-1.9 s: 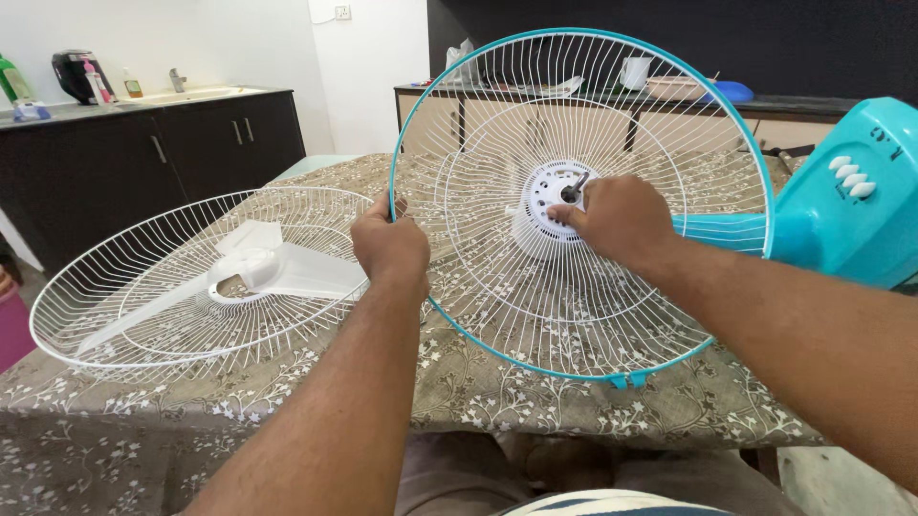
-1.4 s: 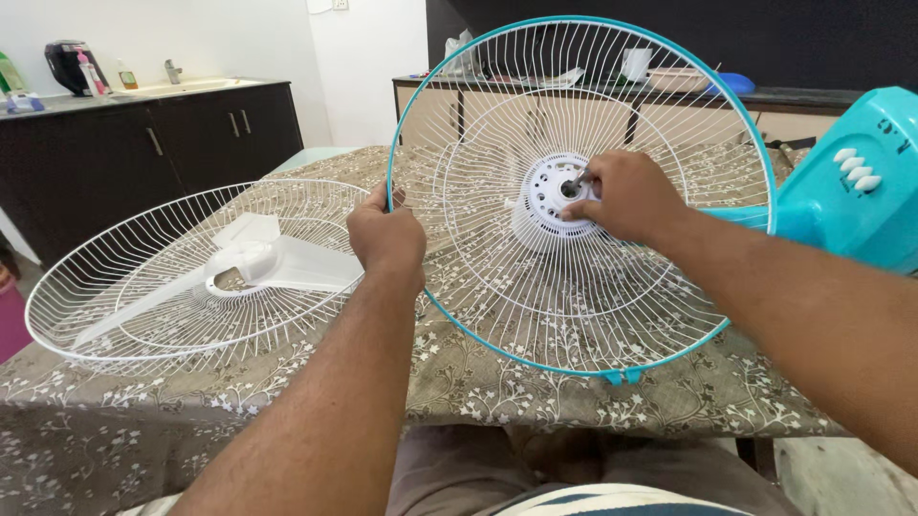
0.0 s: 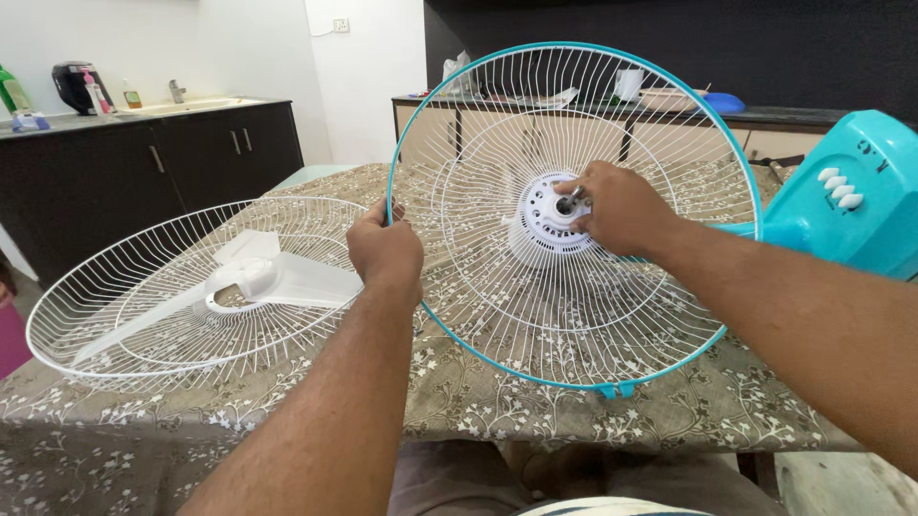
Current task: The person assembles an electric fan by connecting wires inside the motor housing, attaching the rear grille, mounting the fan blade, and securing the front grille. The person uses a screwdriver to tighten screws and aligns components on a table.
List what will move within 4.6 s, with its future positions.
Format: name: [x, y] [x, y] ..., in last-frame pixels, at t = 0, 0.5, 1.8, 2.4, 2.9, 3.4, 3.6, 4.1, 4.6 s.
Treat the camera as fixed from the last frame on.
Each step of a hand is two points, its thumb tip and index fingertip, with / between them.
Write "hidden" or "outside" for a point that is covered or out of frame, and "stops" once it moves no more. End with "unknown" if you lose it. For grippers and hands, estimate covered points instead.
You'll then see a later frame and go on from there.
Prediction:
left hand: [404, 222]/[396, 200] [401, 228]/[396, 201] [406, 223]/[396, 201] [409, 226]/[400, 203] [412, 241]/[401, 220] [442, 303]/[433, 289] stops
right hand: [564, 236]/[554, 197] [562, 224]/[601, 226] [561, 243]/[562, 191] [546, 220]/[596, 239] [565, 240]/[573, 184] [548, 233]/[599, 213] [552, 219]/[606, 229] [580, 230]/[560, 192] [551, 243]/[588, 209]

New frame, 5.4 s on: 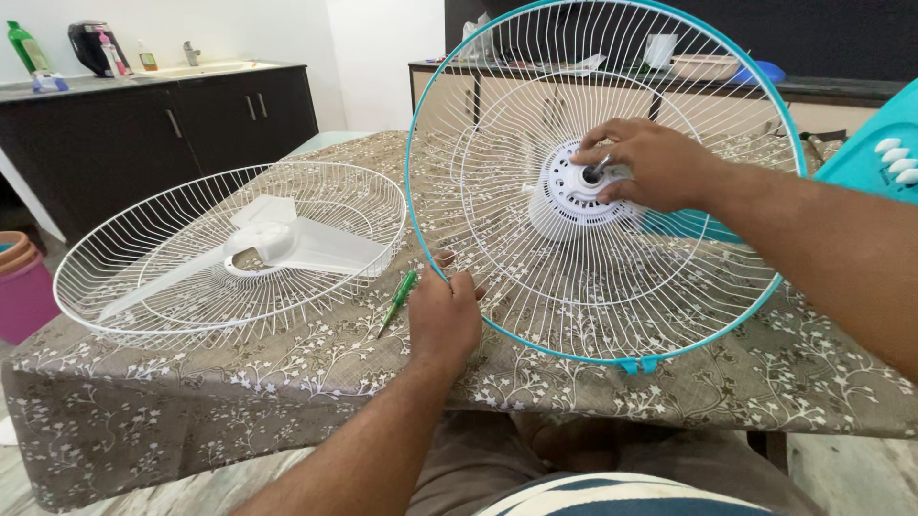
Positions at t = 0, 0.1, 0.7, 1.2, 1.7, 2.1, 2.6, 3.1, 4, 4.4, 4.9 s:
translucent white three-blade fan propeller: [264, 239] [264, 239] [264, 239] [264, 239] [264, 239] [264, 239] [264, 239] [264, 239] [258, 229] [221, 125] [512, 97]
left hand: [457, 277]/[446, 254] [457, 279]/[448, 256] [456, 276]/[448, 255] [456, 278]/[448, 254] [458, 271]/[451, 254] [408, 274]/[411, 250] [447, 303]/[454, 292] [441, 305]/[439, 296] [262, 224]/[262, 223] [265, 165]/[243, 156] [529, 175]/[515, 170]
right hand: [593, 209]/[569, 164] [601, 204]/[570, 161] [610, 200]/[586, 158] [577, 212]/[617, 175] [582, 203]/[631, 186] [708, 210]/[738, 217] [685, 280]/[704, 288] [682, 277]/[701, 290] [587, 309]/[610, 313] [593, 299]/[609, 305] [599, 277]/[667, 139]

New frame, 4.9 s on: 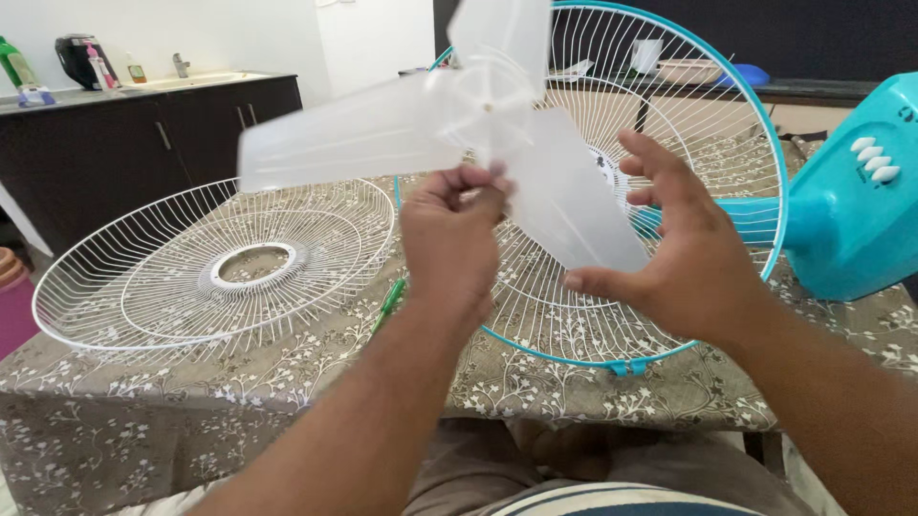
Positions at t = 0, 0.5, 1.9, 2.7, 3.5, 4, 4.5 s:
translucent white three-blade fan propeller: [485, 109] [616, 144] [589, 168] stops
left hand: [506, 185]/[492, 180] [483, 196]/[436, 187] [451, 230]/[409, 200] [387, 275]/[379, 257] [375, 325]/[373, 317] [381, 323]/[377, 318] [400, 315]/[393, 300]
right hand: [579, 284]/[639, 146] [643, 267]/[653, 164] [611, 276]/[626, 182] [554, 318]/[557, 277] [542, 317]/[547, 248] [599, 295]/[617, 250] [709, 250]/[753, 224]

